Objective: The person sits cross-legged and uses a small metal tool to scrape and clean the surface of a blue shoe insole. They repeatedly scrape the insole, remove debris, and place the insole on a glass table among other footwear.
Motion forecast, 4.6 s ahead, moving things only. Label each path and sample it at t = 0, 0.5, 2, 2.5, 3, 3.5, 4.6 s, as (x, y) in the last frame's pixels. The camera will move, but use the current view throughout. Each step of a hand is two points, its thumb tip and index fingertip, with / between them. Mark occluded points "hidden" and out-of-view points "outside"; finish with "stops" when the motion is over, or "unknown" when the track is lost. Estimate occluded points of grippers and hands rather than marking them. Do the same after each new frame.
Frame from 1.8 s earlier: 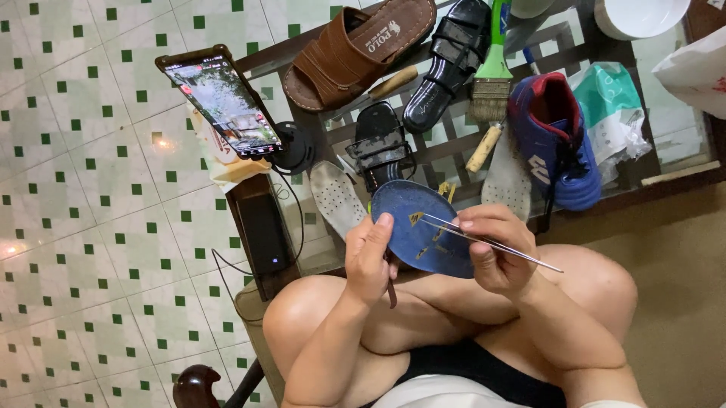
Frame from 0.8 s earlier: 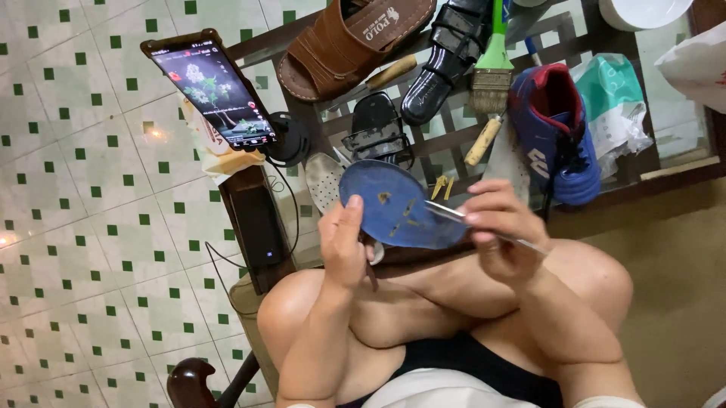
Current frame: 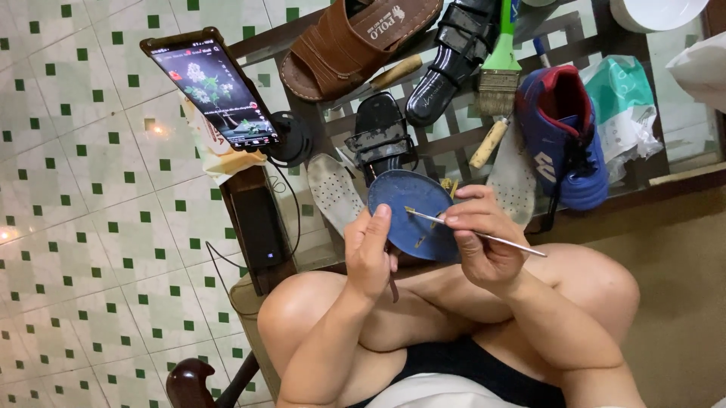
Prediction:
blue shoe insole: (415, 215) (411, 210) (373, 208) (412, 235) (385, 202) (390, 197) (390, 197)
metal tweezers: (476, 233) (489, 242) (471, 162) (494, 151) (501, 147) (492, 155) (458, 185)
maroon sandpaper strip: (394, 289) (390, 286) (337, 269) hidden hidden hidden (379, 225)
triangular yellow sticker scrap: (411, 211) (414, 231) (438, 178) (447, 183) (453, 180) (441, 188) hidden
left hand: (379, 205)/(396, 235) (372, 198)/(392, 223) (336, 180)/(349, 209) (396, 199)/(392, 179) (354, 146)/(347, 139) (446, 199)/(441, 190) (357, 154)/(396, 158)
right hand: (459, 233)/(445, 221) (473, 246)/(456, 237) (462, 166)/(457, 167) (496, 139)/(477, 151) (513, 130)/(493, 143) (500, 141)/(483, 153) (451, 188)/(471, 192)

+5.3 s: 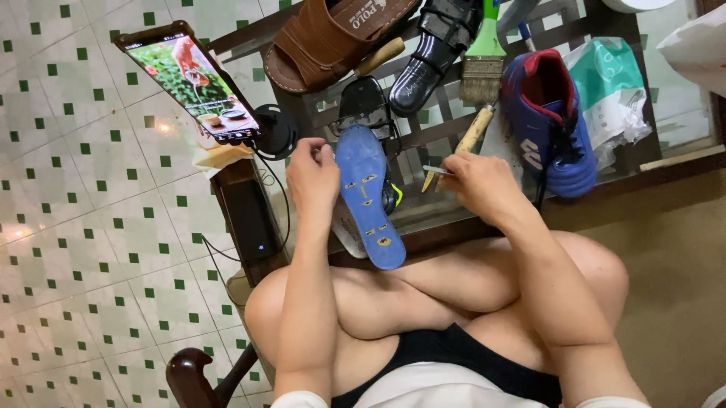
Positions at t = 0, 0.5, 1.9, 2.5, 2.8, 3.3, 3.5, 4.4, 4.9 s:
blue shoe insole: (368, 197) (368, 197) (383, 183) (365, 182) (355, 184) stops
metal tweezers: (439, 171) (441, 172) (454, 160) (559, 224) (494, 227) (488, 225) (489, 221) (487, 227) (492, 224)
small yellow sticker scrap: (383, 227) (383, 227) (416, 217) (418, 208) stops
small yellow sticker scrap: (371, 231) (371, 231) (402, 226) stops
left hand: (324, 149)/(324, 145) (334, 169)/(332, 165) (391, 214)/(381, 179) (395, 217)/(381, 180) (390, 220)/(377, 183) (396, 218)/(378, 186) (398, 219)/(380, 187) (390, 212)/(375, 182) (396, 212)/(376, 183)
right hand: (447, 182)/(455, 177) (452, 173)/(458, 179) (447, 169)/(463, 173) (574, 254)/(541, 224) (509, 251)/(490, 227) (512, 249)/(481, 229) (516, 237)/(484, 223) (511, 252)/(482, 228) (512, 236)/(482, 225)

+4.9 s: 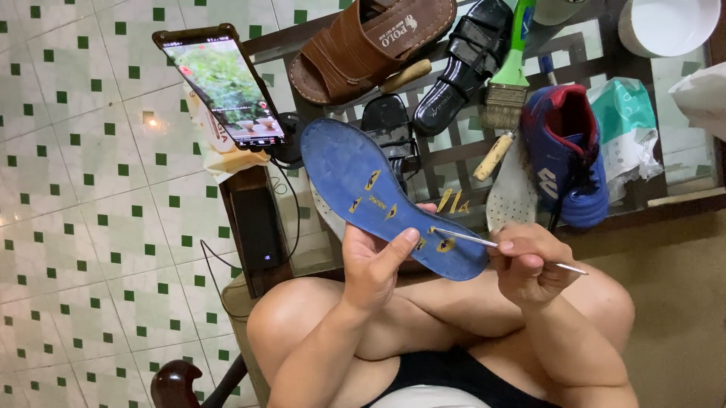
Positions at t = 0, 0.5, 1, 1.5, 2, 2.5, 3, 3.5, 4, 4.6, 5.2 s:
blue shoe insole: (386, 205) (384, 204) (386, 204) (384, 200) (369, 197) (383, 199) (350, 193) (315, 172) (387, 185) (392, 192) (395, 198)
metal tweezers: (509, 249) (507, 256) (507, 252) (507, 263) (488, 249) (495, 243) (539, 223) (482, 180) (504, 210) (483, 220) (463, 228)
small yellow sticker scrap: (432, 229) (429, 227) (432, 229) (428, 228) (413, 221) (423, 228) (463, 230) (445, 186) (436, 226) hidden hidden
small yellow sticker scrap: (421, 244) (418, 241) (422, 241) (419, 238) (405, 232) (415, 237) hidden hidden hidden hidden hidden
left hand: (415, 232)/(395, 201) (411, 230)/(396, 200) (413, 231)/(396, 201) (413, 229)/(393, 199) (397, 220)/(378, 189) (412, 226)/(390, 193) (382, 220)/(366, 189) (344, 197)/(330, 179) (425, 227)/(391, 186) (423, 226)/(409, 204) (424, 226)/(409, 212)
right hand: (531, 263)/(497, 250) (529, 282)/(496, 254) (523, 265)/(496, 250) (527, 272)/(497, 262) (511, 275)/(482, 252) (517, 253)/(488, 246) (530, 220)/(539, 223) (483, 176)/(476, 180) (530, 203)/(503, 209) (520, 220)/(504, 219) (458, 231)/(452, 225)

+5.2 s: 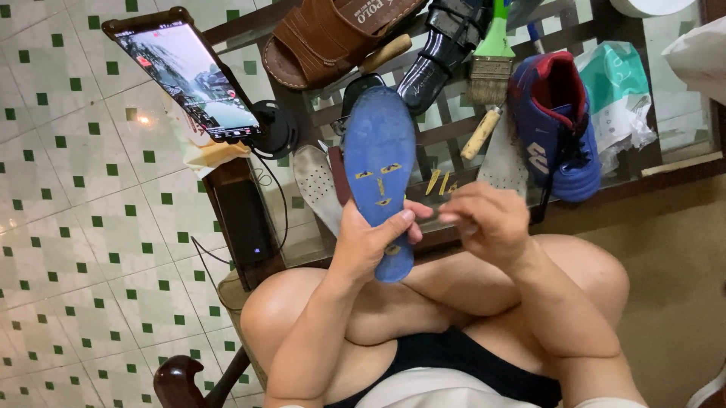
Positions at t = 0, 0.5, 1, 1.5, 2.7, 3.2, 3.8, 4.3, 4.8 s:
blue shoe insole: (381, 184) (350, 173) (341, 171) (343, 173) (377, 163) (371, 170) (378, 172) (369, 178) (366, 179)
metal tweezers: (451, 212) (480, 189) (484, 189) (487, 189) (505, 181) (503, 187) (493, 217) (467, 231) (469, 231)
left hand: (411, 212)/(397, 198) (382, 193)/(379, 187) (372, 189)/(387, 183) (375, 191)/(381, 182) (408, 203)/(399, 184) (403, 197)/(401, 180) (424, 204)/(407, 177) (421, 200)/(400, 173) (416, 203)/(399, 176)
right hand: (446, 215)/(440, 208) (445, 179)/(465, 180) (458, 174)/(451, 174) (459, 171)/(478, 189) (459, 183)/(454, 174) (461, 177)/(454, 175) (471, 204)/(438, 184) (436, 219)/(415, 190) (436, 226)/(415, 199)

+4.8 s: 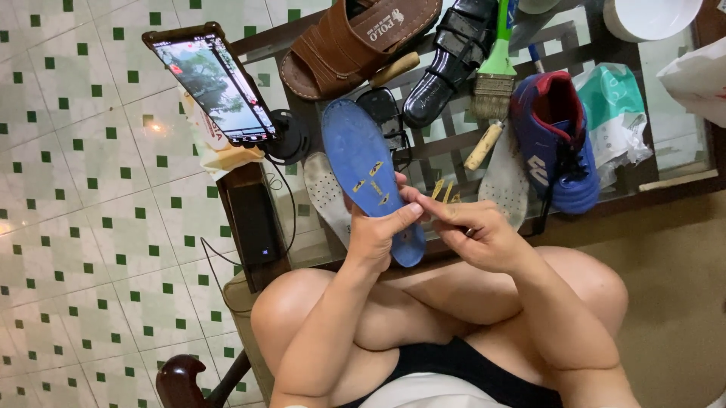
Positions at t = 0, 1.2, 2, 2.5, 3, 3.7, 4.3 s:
blue shoe insole: (371, 182) (389, 185) (376, 193) (376, 191) (370, 191) (373, 191) (373, 200)
metal tweezers: (470, 232) (513, 232) (471, 223) (468, 230) (469, 227) (469, 234) (460, 289)
left hand: (419, 206)/(403, 180) (368, 179)/(420, 184) (348, 185)/(403, 182) (354, 190)/(405, 182) (352, 196)/(403, 187) (355, 197)/(407, 187) (354, 191)/(395, 183)
right hand: (438, 227)/(418, 201) (577, 206)/(482, 218) (476, 220)/(456, 220) (472, 232)/(450, 234) (482, 226)/(458, 225) (476, 234)/(453, 237) (447, 308)/(441, 293)

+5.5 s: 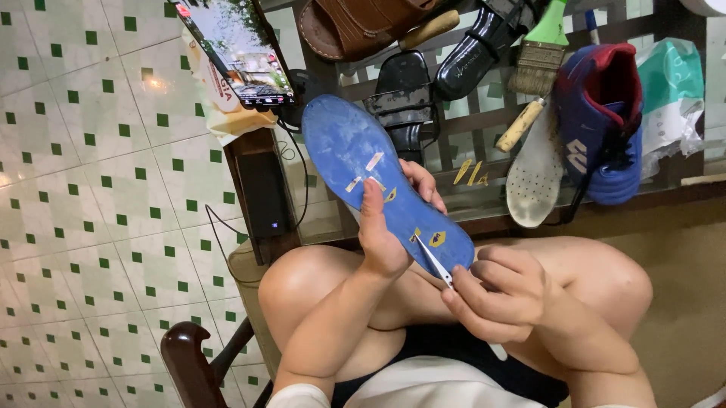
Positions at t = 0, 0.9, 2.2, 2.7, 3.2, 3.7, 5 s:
blue shoe insole: (386, 188) (383, 192) (382, 192) (376, 192) (375, 191) (373, 188) (384, 154)
metal tweezers: (456, 290) (498, 241) (495, 235) (496, 237) (487, 233) (498, 229) (543, 167)
small yellow sticker scrap: (415, 235) (413, 245) (413, 245) (413, 241) (411, 242) (426, 251) (482, 175)
left hand: (367, 183)/(410, 174) (361, 195)/(413, 183) (362, 195)/(412, 184) (358, 198)/(405, 183) (358, 194)/(402, 180) (363, 194)/(402, 178) (431, 186)/(408, 158)
right hand: (453, 285)/(448, 293) (517, 245)/(493, 241) (516, 229)/(495, 235) (524, 237)/(493, 235) (509, 234)/(485, 234) (520, 224)/(501, 230) (545, 169)/(528, 166)

